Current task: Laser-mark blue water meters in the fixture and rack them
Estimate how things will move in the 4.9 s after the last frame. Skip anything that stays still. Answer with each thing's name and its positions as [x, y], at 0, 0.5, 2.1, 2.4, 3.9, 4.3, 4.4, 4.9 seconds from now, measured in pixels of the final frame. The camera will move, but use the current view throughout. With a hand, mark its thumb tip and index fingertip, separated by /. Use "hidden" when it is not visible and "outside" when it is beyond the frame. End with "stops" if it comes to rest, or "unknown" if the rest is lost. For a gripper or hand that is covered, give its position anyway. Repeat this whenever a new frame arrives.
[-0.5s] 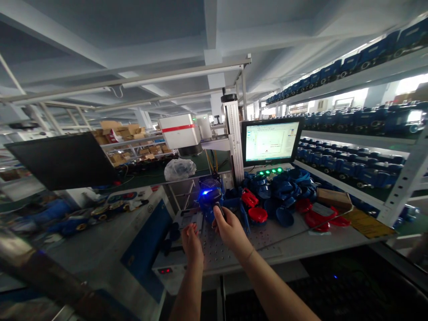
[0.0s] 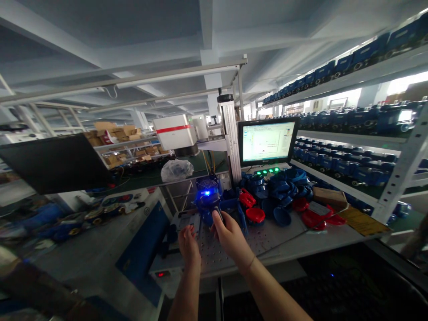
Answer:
black handheld barcode scanner: [214, 205] [214, 205] [214, 206] [214, 206] hidden hidden [244, 238] [228, 237]

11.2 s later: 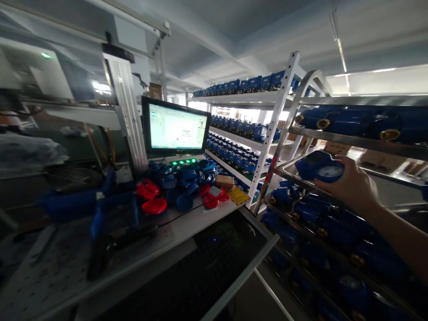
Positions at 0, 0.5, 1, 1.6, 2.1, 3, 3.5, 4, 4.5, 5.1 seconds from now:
blue water meter with brass fittings: [320, 168] [136, 247] outside [16, 209] [45, 199] [46, 204] [45, 203] [38, 202] stops
right hand: [312, 179]/[336, 157] [151, 269]/[175, 200] outside [65, 200]/[59, 198] [76, 193]/[79, 190] [99, 318]/outside [81, 207]/[87, 205] [69, 198]/[86, 187] [66, 194]/[86, 187] [67, 195]/[86, 186]

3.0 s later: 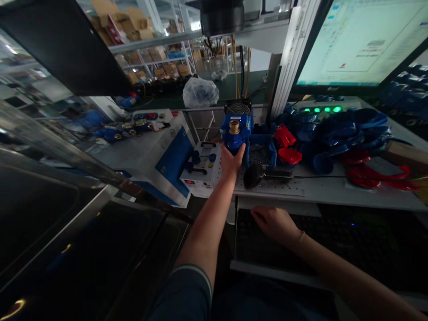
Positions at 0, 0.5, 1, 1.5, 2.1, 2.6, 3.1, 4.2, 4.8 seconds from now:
left hand: [243, 146]/[226, 141] [242, 145]/[226, 141] [240, 145]/[226, 140] [242, 145]/[228, 140] [242, 146]/[227, 140] [242, 145]/[226, 140] [239, 144]/[226, 140] [213, 151]/[218, 154] [214, 151]/[218, 154]
right hand: [255, 215]/[253, 219] [258, 139]/[256, 138] [244, 129]/[248, 122] [246, 125]/[248, 122] [246, 126]/[249, 122] [246, 129]/[250, 122] [273, 170]/[275, 160] [268, 246]/[266, 213] [272, 194]/[269, 182]

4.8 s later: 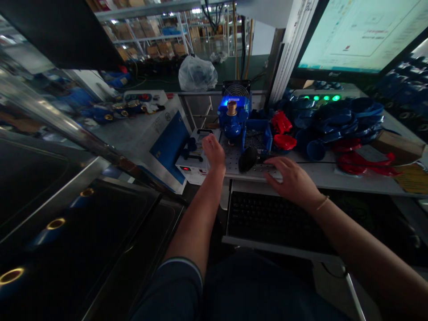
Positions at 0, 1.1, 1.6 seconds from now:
black handheld barcode scanner: [253, 159] [252, 103] [248, 101]
right hand: [265, 175]/[263, 164] [242, 118]/[240, 120] [237, 112]/[238, 117]

